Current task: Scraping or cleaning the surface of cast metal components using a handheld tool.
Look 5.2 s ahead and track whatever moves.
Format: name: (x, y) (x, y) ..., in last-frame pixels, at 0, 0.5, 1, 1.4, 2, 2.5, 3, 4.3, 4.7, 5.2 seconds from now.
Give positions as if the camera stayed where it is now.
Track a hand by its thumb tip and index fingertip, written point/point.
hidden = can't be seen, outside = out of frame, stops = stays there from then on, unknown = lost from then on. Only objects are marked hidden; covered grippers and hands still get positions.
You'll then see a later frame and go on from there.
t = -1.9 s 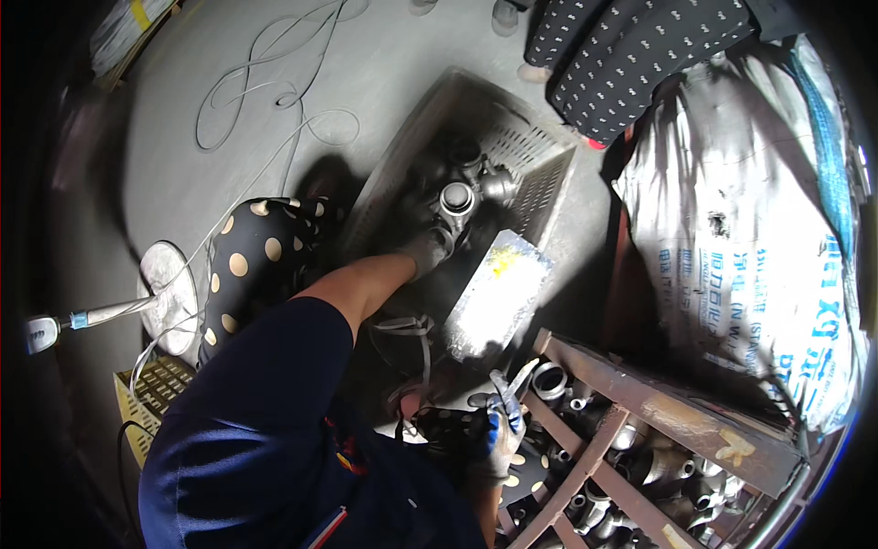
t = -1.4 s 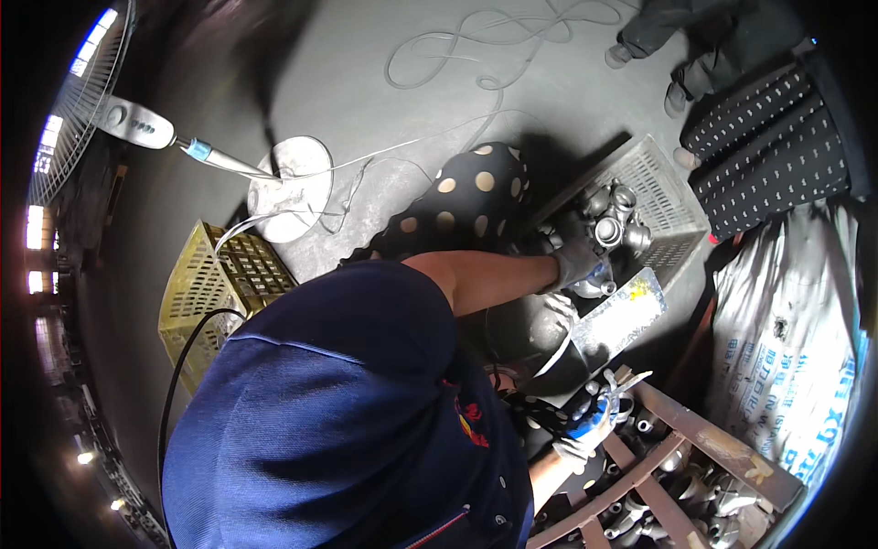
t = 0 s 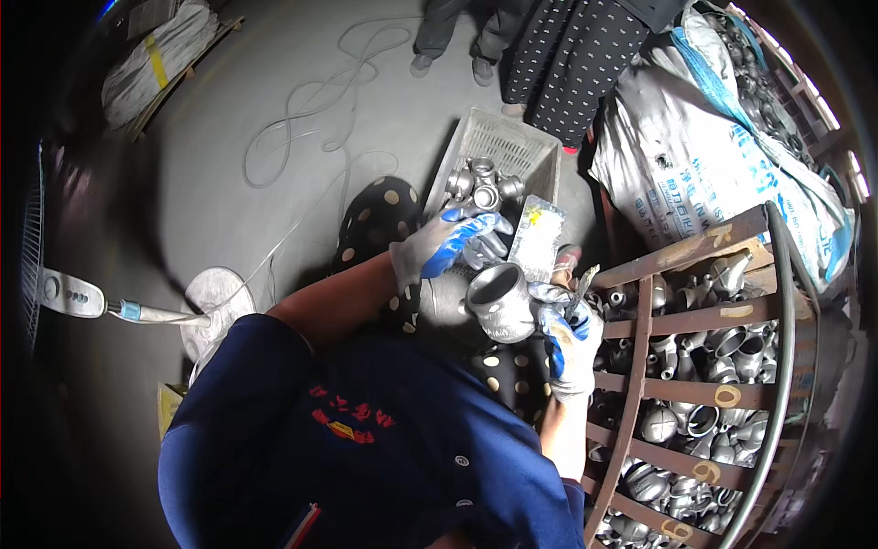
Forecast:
handheld metal scraper blade: (580, 291) (570, 243) (549, 292) (569, 281) (563, 272) (581, 275) (542, 280) (580, 268) (570, 251) (511, 292)
silver cast metal housing: (502, 302) (501, 290) (488, 254) (480, 262) (480, 270) (481, 270) (486, 249) (506, 276) (496, 285) (488, 271)
left hand: (489, 227)/(509, 239) (496, 246)/(532, 277) (476, 226)/(507, 231) (483, 249)/(512, 240) (475, 244)/(507, 253) (480, 254)/(511, 255) (486, 234)/(508, 233) (475, 238)/(488, 231) (480, 278)/(499, 264) (470, 257)/(486, 242)
right hand: (544, 312)/(543, 292) (551, 263)/(550, 251) (522, 304)/(519, 290) (533, 291)/(539, 272) (529, 287)/(533, 263) (550, 286)/(547, 267) (516, 294)/(518, 279) (547, 289)/(550, 268) (550, 283)/(557, 256) (518, 324)/(520, 299)

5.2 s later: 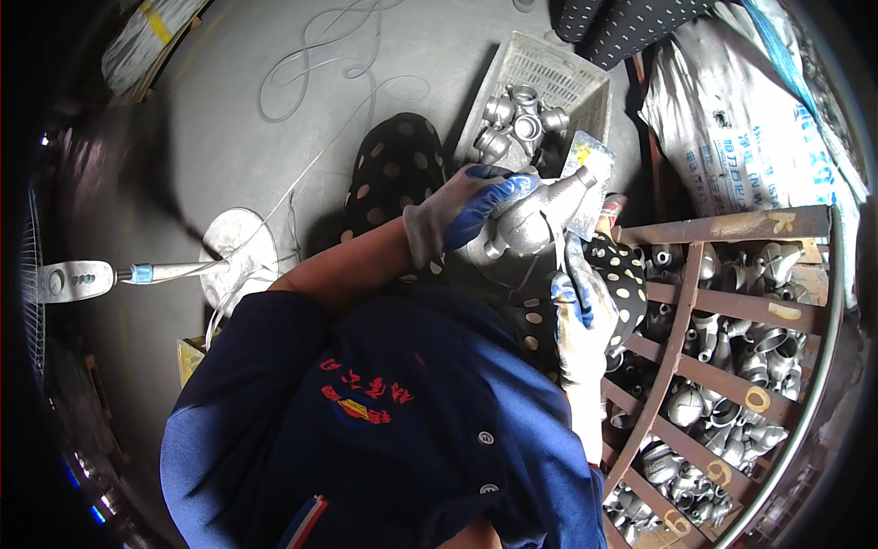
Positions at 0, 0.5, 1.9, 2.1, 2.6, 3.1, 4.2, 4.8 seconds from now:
handheld metal scraper blade: (560, 247) (559, 253) (554, 257) (558, 252) (564, 254) (553, 259) (563, 256) (597, 226)
left hand: (516, 202)/(535, 184) (514, 225)/(530, 189) (508, 216)/(522, 193) (513, 209)/(524, 200) (511, 202)/(522, 200) (517, 200)/(526, 205) (519, 217)/(534, 198) (517, 230)/(539, 217)
right hand: (565, 285)/(569, 256) (566, 299)/(569, 276) (567, 295)/(558, 266) (572, 288)/(569, 260) (574, 294)/(572, 270) (571, 295)/(568, 274) (572, 285)/(579, 256) (554, 241)/(579, 210)

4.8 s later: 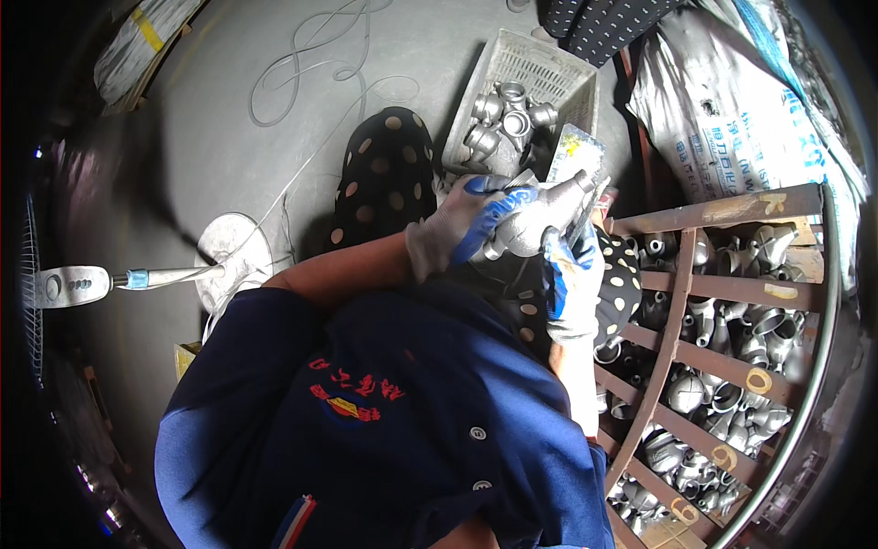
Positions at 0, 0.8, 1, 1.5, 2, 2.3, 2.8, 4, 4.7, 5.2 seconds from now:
handheld metal scraper blade: (587, 213) (620, 210) (626, 208) (646, 239) (623, 227) (617, 223) (601, 231) (616, 233) (553, 220) (550, 231)
silver cast metal housing: (536, 218) (541, 251) (541, 233) (567, 230) (543, 221) (537, 221) (529, 224) (530, 207) (510, 199) (508, 199)
left hand: (507, 219)/(529, 205) (539, 237)/(559, 219) (551, 228)/(563, 205) (533, 228)/(540, 195) (506, 193)/(522, 190) (503, 195)/(518, 188) (499, 184)/(505, 203) (518, 162)/(547, 159) (499, 175)/(521, 150) (515, 198)/(529, 157)
right hand: (545, 229)/(568, 198) (584, 227)/(586, 210) (584, 214)/(588, 200) (614, 229)/(607, 215) (595, 225)/(588, 228) (593, 226)/(585, 223) (578, 227)/(584, 210) (585, 240)/(579, 221) (567, 265)/(570, 241) (562, 268)/(563, 246)

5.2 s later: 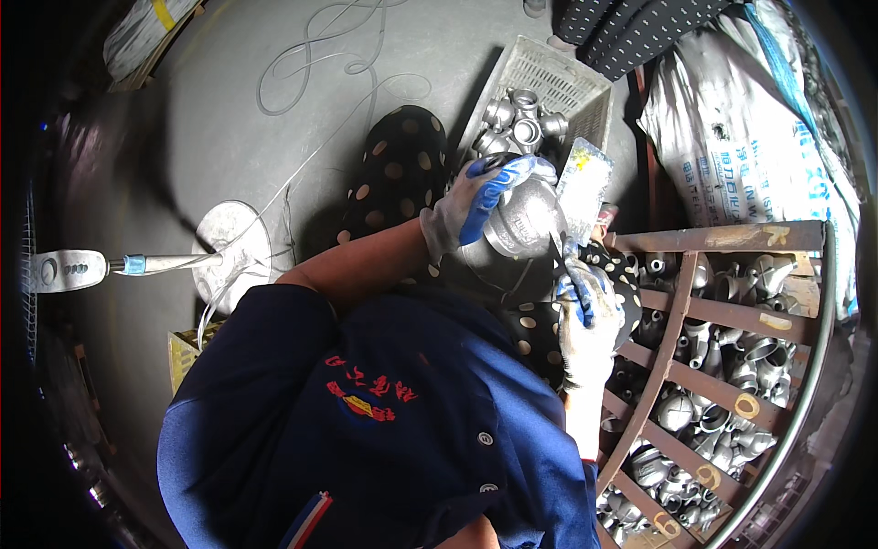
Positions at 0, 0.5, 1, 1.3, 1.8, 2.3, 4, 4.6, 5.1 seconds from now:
handheld metal scraper blade: (560, 250) (591, 255) (592, 237) (595, 235) (591, 231) (601, 262) hidden (645, 277) (640, 280)
silver cast metal housing: (521, 215) (526, 221) (527, 234) (531, 239) (531, 239) (529, 231) hidden hidden hidden
left hand: (528, 215)/(545, 175) (531, 227)/(545, 179) (536, 251)/(555, 204) (534, 255)/(555, 207) (536, 253)/(557, 206) (525, 208)/(551, 184) (478, 156)/(499, 164) (434, 37)/(460, 37) (441, 25)/(458, 32)
right hand: (568, 287)/(571, 266) (569, 275)/(595, 245) (556, 259)/(590, 215) (551, 261)/(600, 211) (551, 256)/(588, 210) (568, 282)/(581, 254) unknown

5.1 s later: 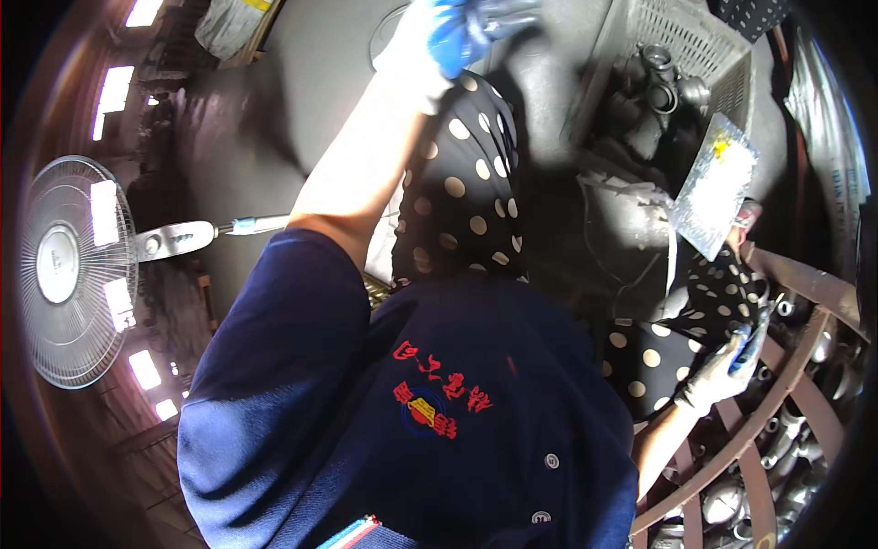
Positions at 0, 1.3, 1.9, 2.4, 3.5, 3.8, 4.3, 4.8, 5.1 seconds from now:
handheld metal scraper blade: (759, 327) (750, 343) (750, 337) (750, 332) (712, 290) (708, 291) (671, 290) (679, 299) (659, 289)
silver cast metal housing: (634, 126) (634, 126) (640, 137) (670, 127) (660, 214) (648, 214) (645, 215) (623, 199) (610, 193)
left hand: outside (658, 80)/(643, 72) (630, 121)/(612, 118) (671, 108)/(668, 103) (618, 156)/(646, 143) (604, 159)/(633, 150) (621, 150)/(651, 160) (600, 129)/(647, 144) (588, 129)/(641, 143)
right hand: (744, 330)/(762, 317) (734, 347)/(750, 339) (732, 345)/(749, 335) (738, 333)/(754, 322) (650, 291)/(661, 267) (646, 291)/(679, 256) (635, 293)/(670, 271) (610, 293)/(660, 253) (601, 294)/(634, 256)

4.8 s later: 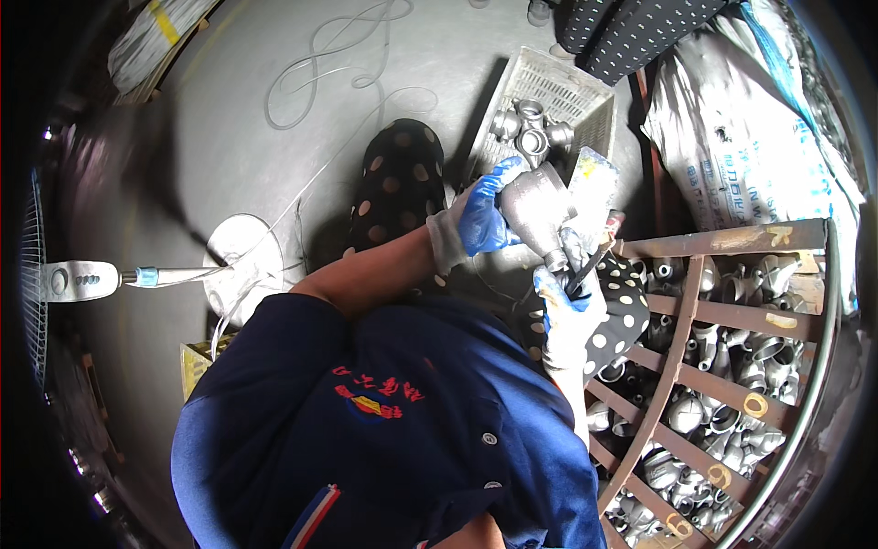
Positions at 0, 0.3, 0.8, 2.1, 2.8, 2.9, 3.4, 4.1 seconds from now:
handheld metal scraper blade: (591, 265) (574, 264) (598, 263) (617, 247) (565, 260) (562, 257) (568, 258) (559, 254)
silver cast metal housing: (536, 209) (528, 205) (547, 206) (563, 219) (549, 198) stops
left hand: (514, 163)/(546, 171) (509, 163)/(545, 170) (520, 162)/(559, 169) (564, 243)/(587, 228) (537, 239)/(550, 224) (538, 244)/(557, 219) (529, 238)/(548, 223) (524, 242)/(547, 229)
right hand: (540, 275)/(569, 240) (532, 279)/(549, 248) (558, 261)/(574, 236) (605, 279)/(617, 245) (562, 286)/(569, 265) (558, 286)/(565, 263) (571, 286)/(564, 269) (565, 292)/(566, 260)

